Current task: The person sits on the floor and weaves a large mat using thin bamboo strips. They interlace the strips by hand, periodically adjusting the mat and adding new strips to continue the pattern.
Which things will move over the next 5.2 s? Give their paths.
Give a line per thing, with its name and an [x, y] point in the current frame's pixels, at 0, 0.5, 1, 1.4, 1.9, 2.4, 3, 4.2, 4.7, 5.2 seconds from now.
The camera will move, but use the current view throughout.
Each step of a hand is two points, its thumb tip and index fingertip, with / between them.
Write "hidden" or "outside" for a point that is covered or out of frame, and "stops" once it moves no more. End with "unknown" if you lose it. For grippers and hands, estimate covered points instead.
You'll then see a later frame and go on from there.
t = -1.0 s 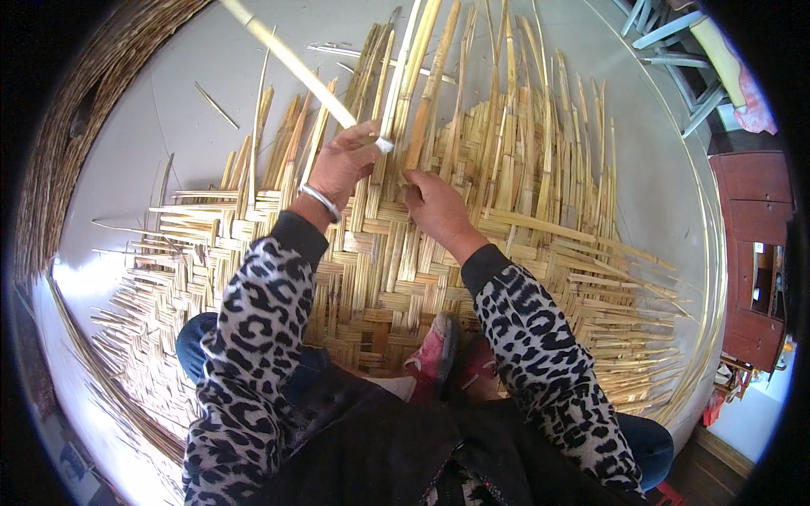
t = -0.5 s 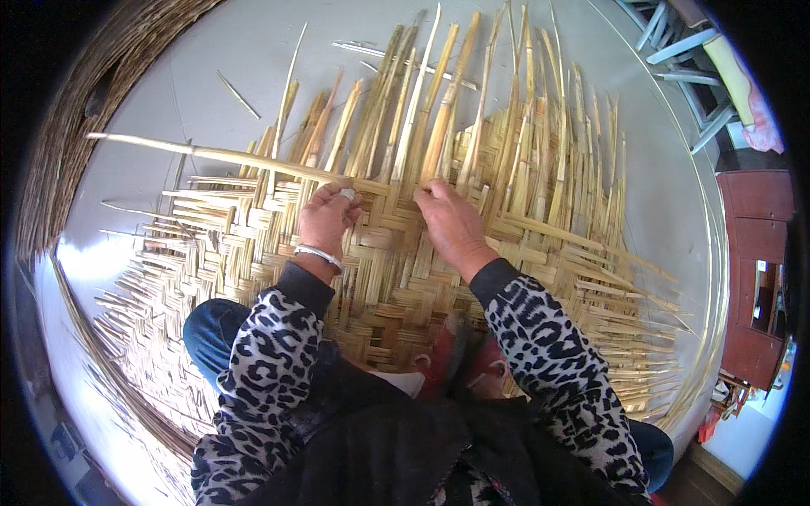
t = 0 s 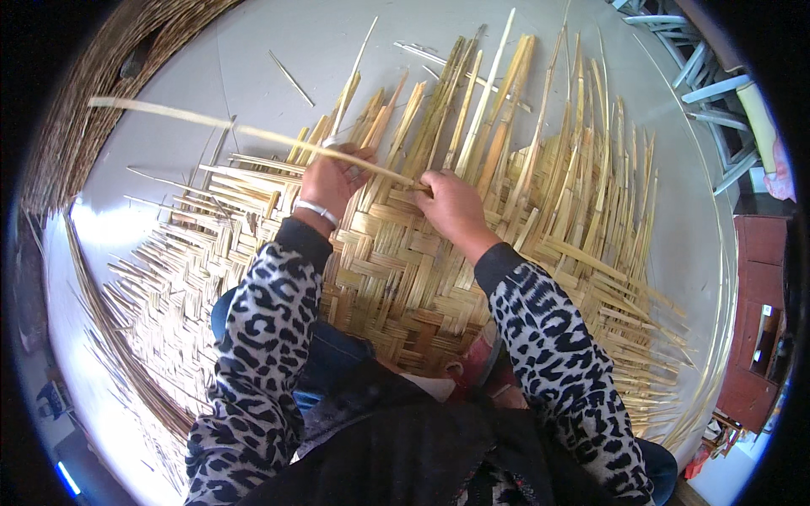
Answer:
long flat bamboo strip: [259, 133] [445, 78] [467, 64] [393, 49] [398, 64] [402, 34] [252, 83] [261, 94] [236, 148] [268, 126]
left hand: [334, 143]/[354, 148] [407, 158]/[395, 152] [429, 148]/[428, 142] [400, 102]/[410, 91] [393, 136]/[394, 131] [416, 89]/[419, 88] [359, 121]/[352, 122] [338, 149]/[333, 154] [323, 166]/[323, 170] [288, 136]/[310, 137]
right hand: [416, 195]/[427, 189] [435, 180]/[446, 184] [431, 187]/[442, 186] [427, 190]/[435, 179] [427, 193]/[433, 184] [428, 193]/[429, 179] [434, 187]/[435, 177] [433, 157]/[436, 160] [427, 190]/[425, 181] [353, 174]/[362, 170]

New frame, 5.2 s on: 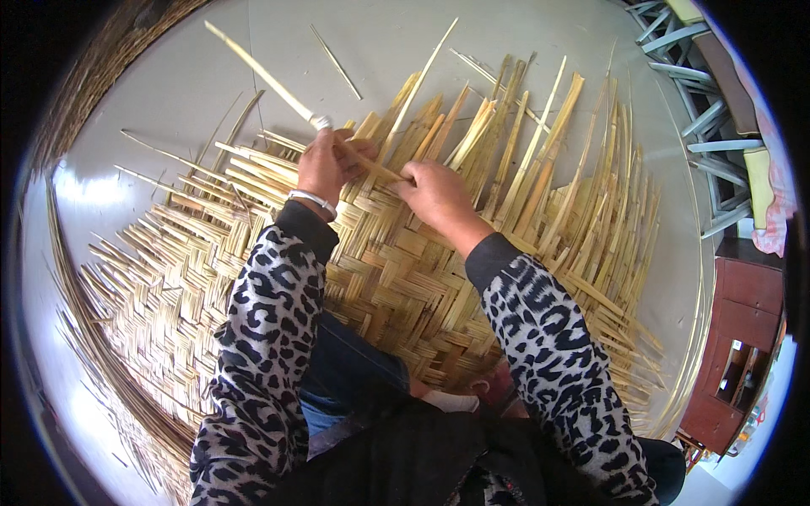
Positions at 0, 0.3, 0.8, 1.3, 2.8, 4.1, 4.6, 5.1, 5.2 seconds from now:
long flat bamboo strip: [304, 111] [408, 76] [429, 70] [292, 100] [253, 135] stops
thin pale bamboo strip: [178, 158] [178, 158] [178, 158] [178, 158] [178, 158] [114, 116] hidden hidden hidden
left hand: [330, 128]/[353, 134] [397, 147]/[394, 141] [406, 154]/[395, 153] [372, 144]/[373, 142] [233, 182]/[232, 179] [196, 149]/[195, 148] unknown
right hand: [400, 186]/[409, 182] [410, 175]/[419, 174] [414, 177]/[421, 172] [413, 180]/[415, 170] [435, 326]/[424, 305] [573, 383]/[578, 375] [567, 406]/[579, 397] [601, 357]/[611, 356] [621, 346]/[629, 347]

